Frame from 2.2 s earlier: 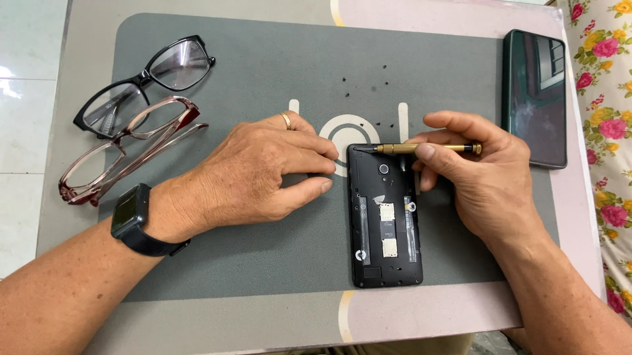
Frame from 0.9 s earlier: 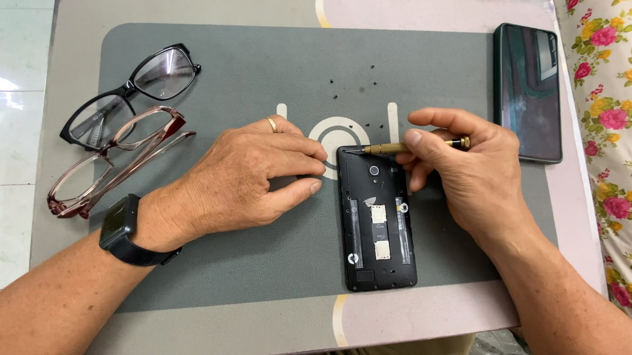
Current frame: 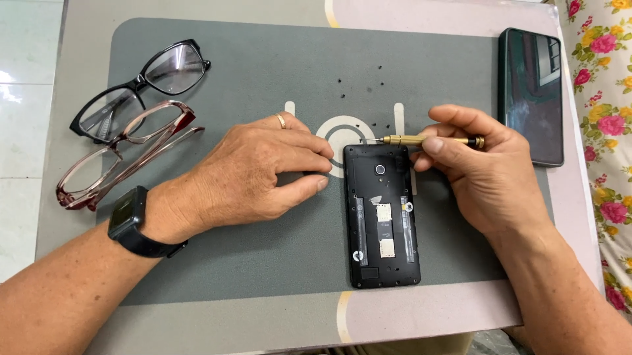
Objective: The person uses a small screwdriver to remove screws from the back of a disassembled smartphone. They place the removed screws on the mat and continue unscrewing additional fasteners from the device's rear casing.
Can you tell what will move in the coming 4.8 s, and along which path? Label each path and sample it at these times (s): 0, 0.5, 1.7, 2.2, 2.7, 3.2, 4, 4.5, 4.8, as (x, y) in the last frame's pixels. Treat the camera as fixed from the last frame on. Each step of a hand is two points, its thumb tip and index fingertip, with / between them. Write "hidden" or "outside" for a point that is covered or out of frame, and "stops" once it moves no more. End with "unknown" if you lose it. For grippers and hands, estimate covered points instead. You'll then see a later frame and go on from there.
small brass screwdriver: (423, 141) (421, 147) (415, 149) (416, 152) (415, 158) (413, 157) (389, 118) (388, 121) (392, 124)
right hand: (427, 143)/(431, 114) (416, 154)/(424, 129) (412, 154)/(419, 132) (409, 162)/(411, 133) (411, 163)/(408, 148) (410, 163)/(401, 140) (371, 112)/(333, 78) (380, 125)/(336, 77) (375, 125)/(357, 84)

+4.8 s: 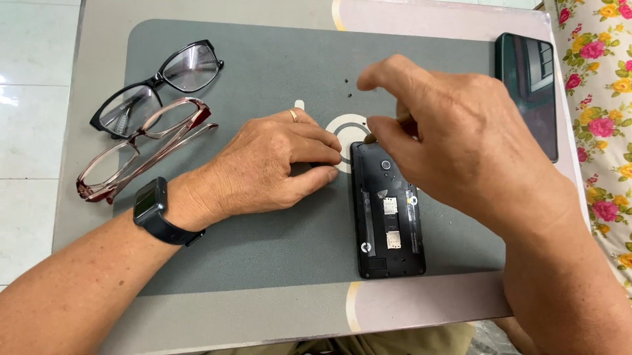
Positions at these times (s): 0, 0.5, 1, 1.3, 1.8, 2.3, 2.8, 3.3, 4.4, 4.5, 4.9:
small brass screwdriver: (401, 120) (382, 120) (389, 111) (393, 117) (395, 117) (394, 118) (392, 124) hidden (391, 123) stops
left hand: (331, 167)/(338, 167) (333, 167)/(338, 167) (333, 167)/(339, 166) (332, 166)/(337, 167) (331, 168)/(337, 168) (362, 226)/(367, 221) stops
right hand: (385, 121)/(369, 82) (396, 128)/(348, 98) (377, 115)/(354, 80) (358, 117)/(360, 84) (370, 110)/(357, 84) (373, 119)/(353, 84) (380, 112)/(351, 90) (384, 122)/(341, 95) (384, 122)/(346, 92) (385, 127)/(345, 97) (374, 121)/(350, 93)

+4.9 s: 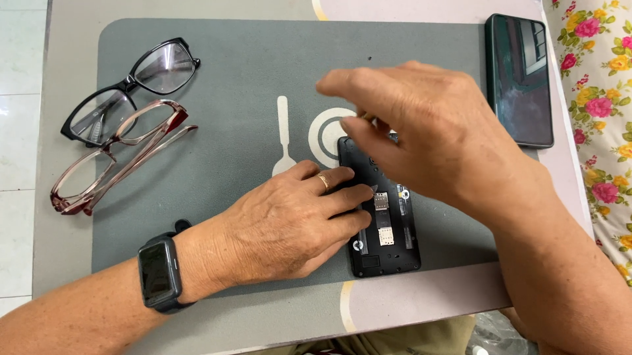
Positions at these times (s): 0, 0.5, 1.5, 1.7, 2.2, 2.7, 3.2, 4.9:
small brass screwdriver: (369, 117) (372, 117) (367, 116) (376, 108) (372, 111) (367, 115) (372, 112) (380, 105)
left hand: (350, 227)/(358, 219) (350, 229)/(364, 213) (348, 244)/(361, 202) (350, 240)/(362, 198) (349, 241)/(360, 198) (349, 240)/(358, 201) (349, 242)/(359, 199) (363, 254)/(356, 237)
right hand: (356, 113)/(327, 85) (342, 109)/(332, 83) (369, 119)/(316, 89) (357, 109)/(335, 76) (364, 113)/(331, 78) (376, 113)/(330, 84) (365, 100)/(339, 89) (365, 99)/(343, 77)

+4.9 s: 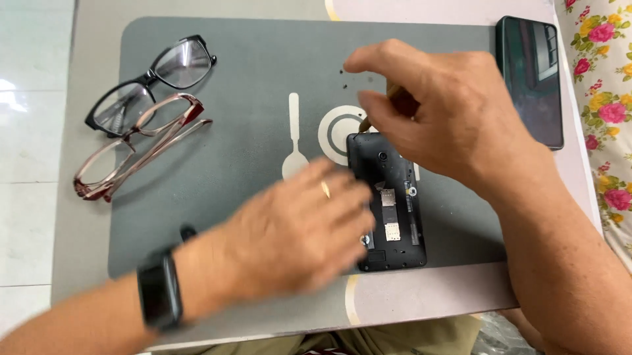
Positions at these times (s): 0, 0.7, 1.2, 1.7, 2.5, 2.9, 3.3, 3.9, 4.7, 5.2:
small brass screwdriver: (389, 101) (389, 86) (386, 93) (385, 100) (387, 100) (378, 108) stops
right hand: (374, 94)/(353, 72) (379, 79)/(350, 43) (382, 84)/(348, 55) (366, 91)/(347, 61) (368, 103)/(345, 69) (374, 108)/(337, 73) (374, 98)/(346, 75) (376, 95)/(347, 78) (381, 94)/(344, 82) (375, 107)/(342, 85)

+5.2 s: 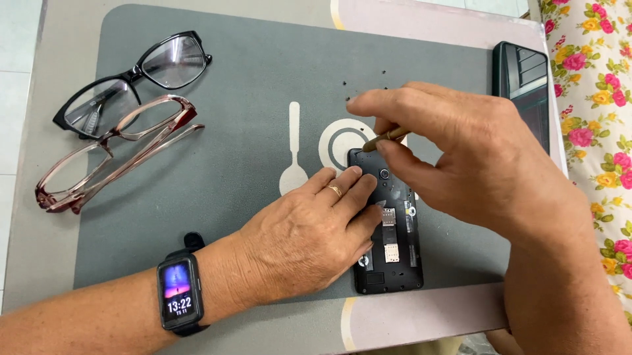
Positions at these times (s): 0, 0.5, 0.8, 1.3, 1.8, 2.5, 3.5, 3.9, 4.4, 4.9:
right hand: (387, 132)/(355, 108) (383, 136)/(351, 102) (384, 134)/(352, 98) (385, 138)/(347, 105) (385, 135)/(352, 110) (388, 134)/(360, 102) (385, 126)/(364, 102) (388, 130)/(357, 105) (384, 135)/(354, 106) (398, 140)/(356, 119)

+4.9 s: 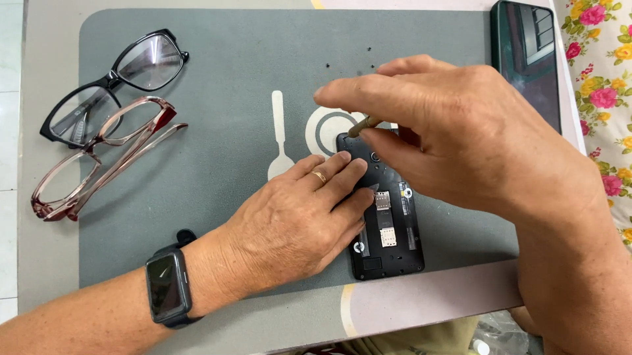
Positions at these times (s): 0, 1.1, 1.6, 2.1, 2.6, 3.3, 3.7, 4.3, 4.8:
small brass screwdriver: (371, 121) (375, 119) (377, 108) (378, 114) (358, 124) (372, 112) (362, 121) (376, 109) (375, 108)
right hand: (377, 117)/(328, 99) (351, 106)/(345, 98) (352, 101)/(340, 72) (365, 98)/(342, 84) (369, 121)/(314, 103) (361, 111)/(323, 77) (373, 115)/(316, 89) (361, 104)/(330, 70) (338, 105)/(327, 66)

